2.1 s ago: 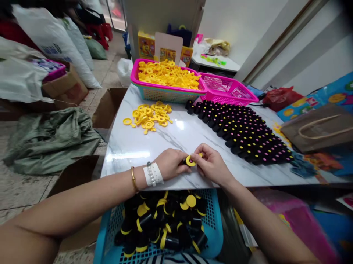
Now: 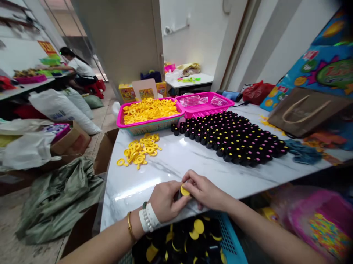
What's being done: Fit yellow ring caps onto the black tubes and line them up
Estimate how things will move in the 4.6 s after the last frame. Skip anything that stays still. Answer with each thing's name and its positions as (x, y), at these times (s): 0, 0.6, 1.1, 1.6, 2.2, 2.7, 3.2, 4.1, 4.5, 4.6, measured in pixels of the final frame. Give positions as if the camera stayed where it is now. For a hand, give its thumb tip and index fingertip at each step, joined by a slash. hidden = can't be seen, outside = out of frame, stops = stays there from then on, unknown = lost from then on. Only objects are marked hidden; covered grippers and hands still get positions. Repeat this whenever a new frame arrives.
yellow ring cap: (185, 191) (186, 187) (187, 189) (211, 233) (200, 225) stops
black tube: (181, 194) (183, 193) (182, 194) (210, 247) hidden hidden hidden hidden hidden hidden
black tube: (176, 131) (176, 131) (176, 131) (176, 131) (174, 134) (176, 161) (177, 164) (185, 173) stops
left hand: (188, 195)/(186, 192) (191, 197)/(189, 192) (194, 200)/(186, 192) (187, 190)/(185, 174) (178, 139)/(174, 138) (175, 164)/(181, 158) (178, 171)/(179, 165) (190, 181)/(187, 172) (191, 181)/(187, 176) (191, 181)/(187, 176)
right hand: (184, 184)/(184, 184) (185, 189)/(184, 183) (182, 188)/(185, 183) (212, 250)/(208, 239) (208, 235)/(203, 228) (163, 135)/(160, 132) (179, 145)/(178, 146) (191, 170)/(184, 169) (184, 172)/(182, 167) (183, 170)/(186, 170)

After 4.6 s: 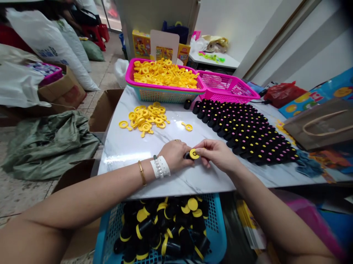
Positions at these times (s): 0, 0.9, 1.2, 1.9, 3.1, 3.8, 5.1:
black tube: (188, 104) (188, 104) (188, 104) (188, 104) (188, 104) (188, 102) (181, 148)
yellow ring cap: (189, 128) (189, 128) (189, 128) (189, 128) (189, 128) (195, 133) (186, 146)
left hand: (195, 163)/(192, 158) (196, 162)/(195, 160) (198, 162)/(196, 161) (201, 167)/(199, 160) (191, 166)/(192, 164) (191, 107)/(186, 106) (187, 152)/(183, 150)
right hand: (194, 151)/(194, 151) (197, 151)/(201, 153) (197, 152)/(202, 154) (206, 152)/(203, 151) (196, 157)/(191, 152) (194, 135)/(189, 134) (185, 144)/(187, 143)

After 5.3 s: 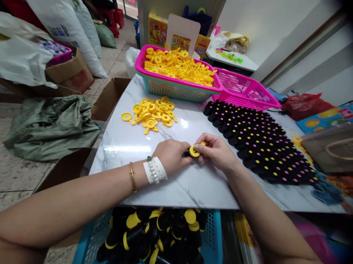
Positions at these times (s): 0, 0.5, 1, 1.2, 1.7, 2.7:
black tube: (187, 153) (188, 151) (196, 153) (194, 151) (193, 154) (187, 164)
left hand: (194, 157)/(189, 154) (195, 159)/(187, 156) (199, 154)/(191, 150) (199, 160)/(194, 149) (196, 156)/(196, 152) (193, 163)/(185, 159)
right hand: (194, 147)/(198, 147) (193, 147)/(198, 147) (195, 143)/(199, 146) (194, 145)/(198, 145) (197, 150)/(197, 148) (192, 160)/(186, 148)

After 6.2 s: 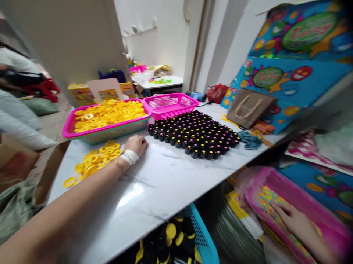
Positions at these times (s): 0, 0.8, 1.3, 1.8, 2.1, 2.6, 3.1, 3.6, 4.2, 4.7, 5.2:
yellow ring cap: hidden hidden hidden (166, 169) (200, 181) (208, 179) (207, 177) (196, 171) (194, 174) (195, 176) (195, 179)
black tube: hidden hidden hidden hidden (194, 151) (200, 153) (193, 167) (191, 171) (189, 175) (193, 180) (190, 180)
left hand: (150, 146)/(150, 147) (123, 179)/(125, 178) (127, 162)/(125, 166) (168, 171)/(164, 173) (201, 176)/(197, 178) (199, 157)/(197, 153) (191, 171)/(191, 162) (197, 178)/(196, 171) (198, 180)/(195, 177) (197, 175)/(198, 173) (197, 183)/(199, 179)

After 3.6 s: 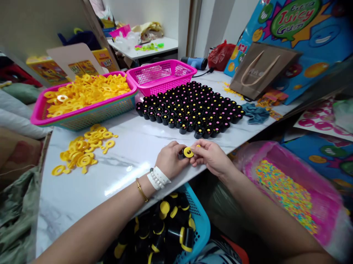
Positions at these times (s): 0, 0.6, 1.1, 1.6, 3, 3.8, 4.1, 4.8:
yellow ring cap: (188, 152) (187, 154) (188, 157) (188, 160) (166, 223) stops
black tube: (182, 153) (180, 157) (183, 163) (180, 163) hidden hidden hidden hidden
yellow ring cap: hidden hidden hidden hidden hidden (200, 171) (206, 186) (192, 164)
black tube: hidden hidden hidden hidden hidden hidden (194, 133) (180, 154)
left hand: (190, 159)/(189, 152) (190, 161)/(188, 158) (189, 156)/(190, 154) (189, 164)/(192, 160) (109, 147)/(108, 147) (197, 145)/(195, 135) (202, 136)/(195, 130) (182, 161)/(181, 151)
right hand: (190, 147)/(194, 150) (183, 151)/(193, 152) (185, 152)/(192, 153) (183, 155)/(191, 155) (183, 240)/(182, 213) (205, 166)/(196, 159) (211, 186)/(197, 178) (192, 166)/(188, 147)

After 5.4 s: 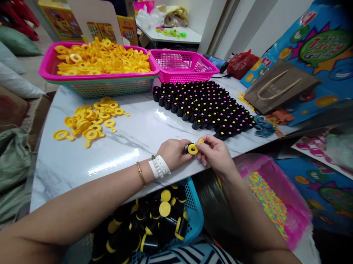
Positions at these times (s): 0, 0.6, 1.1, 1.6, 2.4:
yellow ring cap: (193, 149) (196, 147) (192, 149) (192, 148) (185, 210)
left hand: (195, 155)/(191, 151) (196, 145)/(194, 153) (194, 156)/(196, 150) (195, 157)/(194, 154) (169, 252)/(168, 212)
right hand: (197, 143)/(199, 146) (194, 142)/(199, 144) (200, 143)/(200, 148) (192, 145)/(195, 148) (182, 223)/(180, 198)

